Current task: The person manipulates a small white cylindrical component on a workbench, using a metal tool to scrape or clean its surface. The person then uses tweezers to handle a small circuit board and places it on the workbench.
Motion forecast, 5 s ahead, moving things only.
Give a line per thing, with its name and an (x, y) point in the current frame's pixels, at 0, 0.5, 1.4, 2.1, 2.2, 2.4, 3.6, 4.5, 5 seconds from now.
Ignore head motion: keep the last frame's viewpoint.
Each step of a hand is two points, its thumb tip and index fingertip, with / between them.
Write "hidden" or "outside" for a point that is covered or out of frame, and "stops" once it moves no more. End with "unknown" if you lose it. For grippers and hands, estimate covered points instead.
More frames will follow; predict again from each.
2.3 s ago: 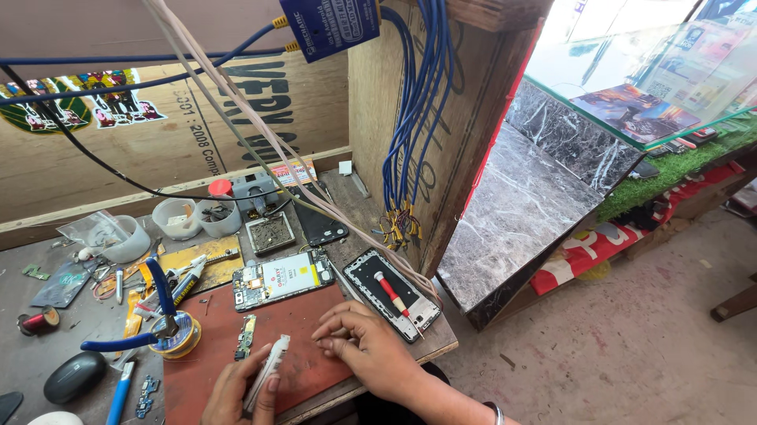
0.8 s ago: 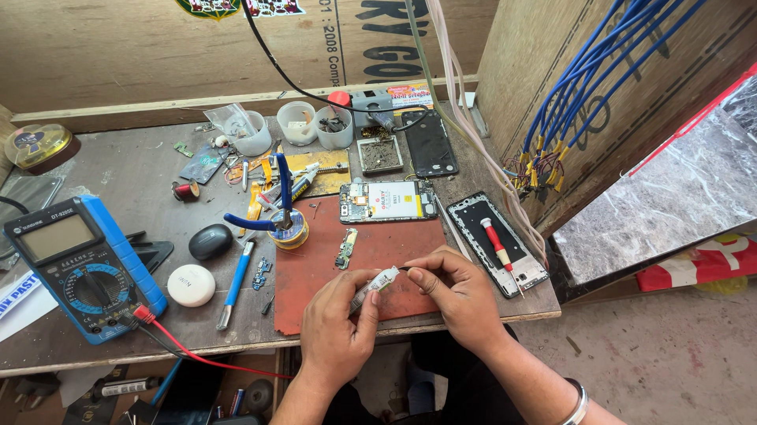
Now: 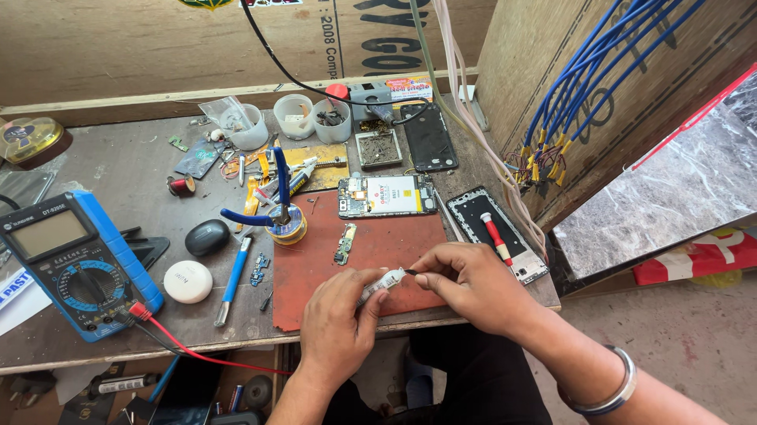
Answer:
thin metal scraping tool: (412, 273) (409, 276) (405, 277) (395, 280) (395, 279) (393, 283) hidden hidden hidden
left hand: (384, 292)/(380, 272) (383, 292)/(380, 275) (379, 295)/(383, 269) (375, 292)/(375, 277) (373, 292)/(376, 279) stops
right hand: (420, 281)/(417, 271) (411, 287)/(410, 285) (412, 284)/(411, 284) (403, 288)/(396, 283) (402, 288)/(396, 286) (398, 288)/(392, 294) (403, 297)/(402, 293) (400, 299)/(403, 321) (396, 295)/(397, 312)

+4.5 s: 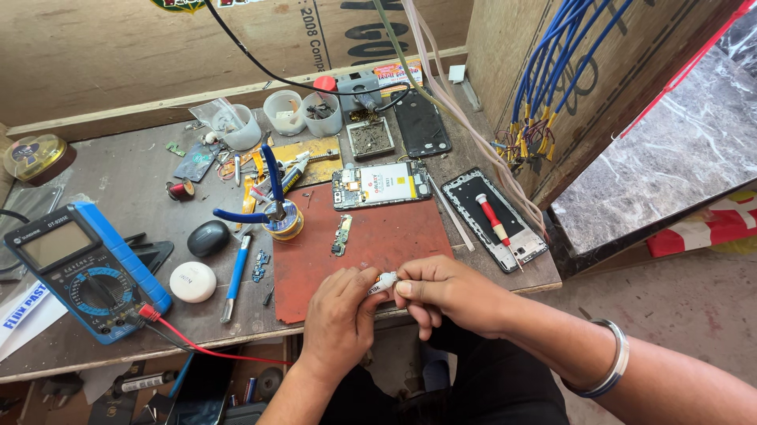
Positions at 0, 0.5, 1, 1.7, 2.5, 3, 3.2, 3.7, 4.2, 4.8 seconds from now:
small white and green glue tube: (381, 283) (373, 283) (367, 282) hidden hidden (331, 270) (346, 271) (369, 261) (370, 265) (374, 275)
thin metal scraping tool: hidden hidden (385, 274) hidden hidden hidden hidden (391, 249) (386, 261) (389, 270)
left hand: (382, 290)/(376, 275) (378, 291)/(373, 272) (363, 290)/(368, 274) (341, 257)/(339, 255) unknown
right hand: (401, 286)/(406, 307) (397, 282)/(399, 298) (393, 281)/(385, 283) (360, 286)/(357, 284) (365, 288)/(362, 298) (355, 276)/(354, 291) (378, 271)/(369, 282) (399, 257)/(388, 258) (403, 269)/(394, 263) (423, 276)/(409, 266)

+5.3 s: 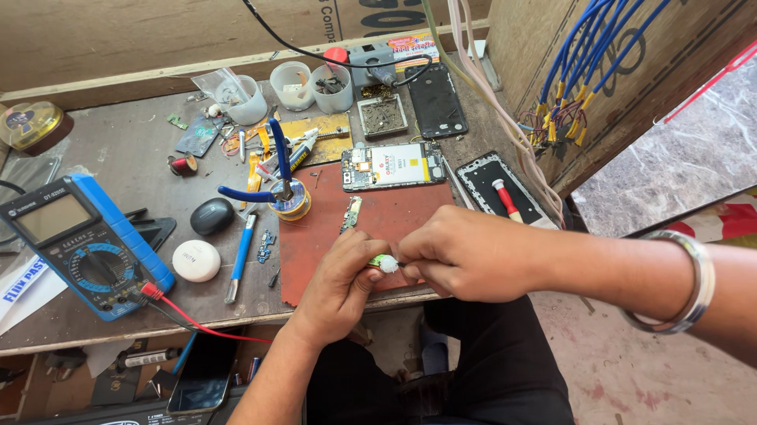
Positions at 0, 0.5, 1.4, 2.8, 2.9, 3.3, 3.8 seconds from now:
small white and green glue tube: (383, 262) (385, 257) (384, 243) (383, 255) (382, 254) (378, 253) (385, 250)
thin metal scraping tool: (402, 264) (402, 262) (402, 237) (401, 254) (400, 255) (395, 257) (404, 252)
left hand: (386, 269)/(392, 252) (386, 260)/(384, 242) (384, 251)/(384, 232) (374, 257)/(381, 237) (373, 257)/(379, 237) (365, 256)/(371, 234) (384, 260)/(386, 224)
right hand: (418, 275)/(426, 283) (405, 271)/(406, 290) (415, 238)/(407, 254) (414, 262)/(419, 258) (410, 263)/(414, 262) (398, 268)/(401, 265) (414, 259)/(408, 252)

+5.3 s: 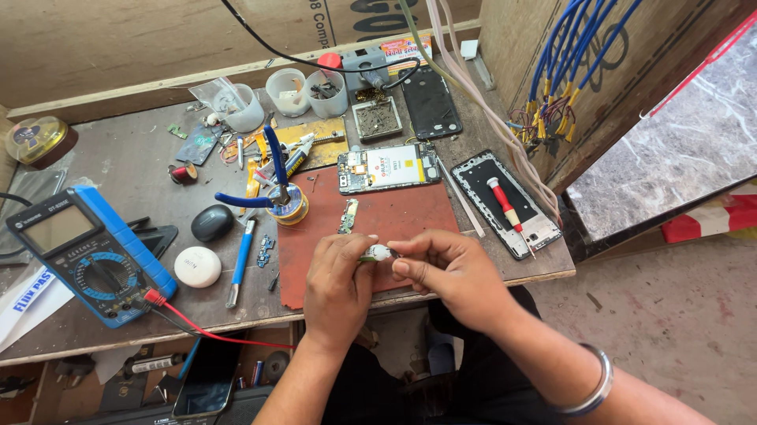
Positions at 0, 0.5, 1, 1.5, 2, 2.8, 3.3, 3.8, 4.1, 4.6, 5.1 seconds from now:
thin metal scraping tool: (394, 253) (400, 253) (398, 259) (402, 252) (399, 249) (394, 250) (394, 248) (399, 249) (402, 241) (403, 241) (419, 210)
right hand: (403, 265)/(394, 252) (416, 262)/(406, 251) (412, 261)/(402, 256) (414, 258)/(407, 254) (408, 258)/(404, 253) (403, 259)/(397, 252) (403, 255)/(394, 246) (409, 256)/(400, 246) (408, 250)/(401, 241) (412, 245)/(406, 238) (427, 217)/(411, 205)

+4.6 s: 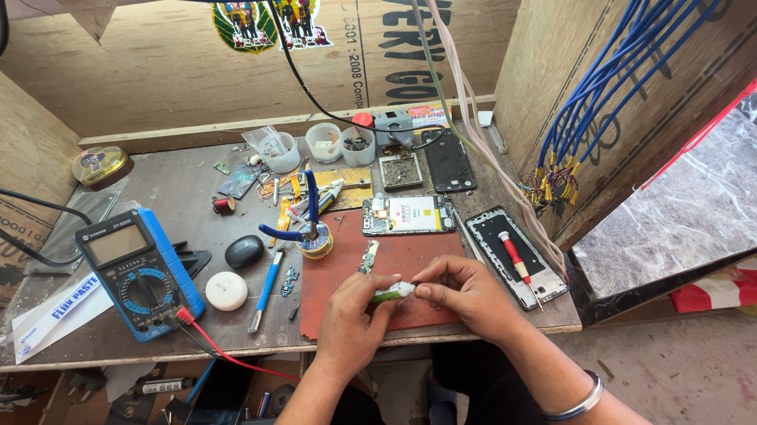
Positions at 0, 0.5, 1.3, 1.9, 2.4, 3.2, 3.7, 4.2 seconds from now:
small white and green glue tube: (393, 292) (378, 288) (382, 288) (388, 294) (392, 302) (388, 311) (389, 313) (394, 313)
thin metal scraping tool: (415, 284) (432, 256) (417, 277) (408, 286) (408, 294) (402, 304) (402, 306) (411, 309)
left hand: (394, 300)/(395, 280) (390, 290)/(378, 281) (386, 296)/(380, 273) (395, 302)/(391, 286) (398, 311)/(396, 292) (396, 321)/(398, 301) stops
right hand: (424, 289)/(419, 282) (440, 263)/(425, 251) (428, 285)/(421, 277) (419, 291)/(416, 287) (423, 298)/(415, 291) (427, 307)/(399, 299) (429, 309)/(402, 299) (433, 312)/(413, 306)

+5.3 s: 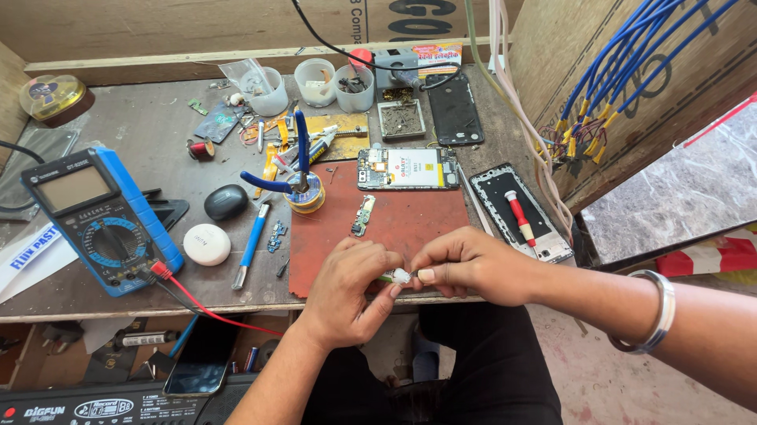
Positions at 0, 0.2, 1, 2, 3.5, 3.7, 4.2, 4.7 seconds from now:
thin metal scraping tool: (414, 275) (414, 274) (417, 275) (410, 259) (419, 269) stops
left hand: (398, 291)/(398, 272) (400, 292)/(401, 270) (404, 287)/(403, 267) (400, 277)/(402, 256) (406, 286)/(407, 265) (407, 286)/(406, 265) (407, 296)/(410, 272) (402, 283)/(406, 262)
right hand: (422, 278)/(414, 287) (431, 278)/(417, 273) (436, 282)/(425, 273) (424, 264)/(416, 257) (435, 274)/(423, 269) (435, 275)/(421, 268) (448, 290)/(429, 282) (432, 281)/(420, 274)

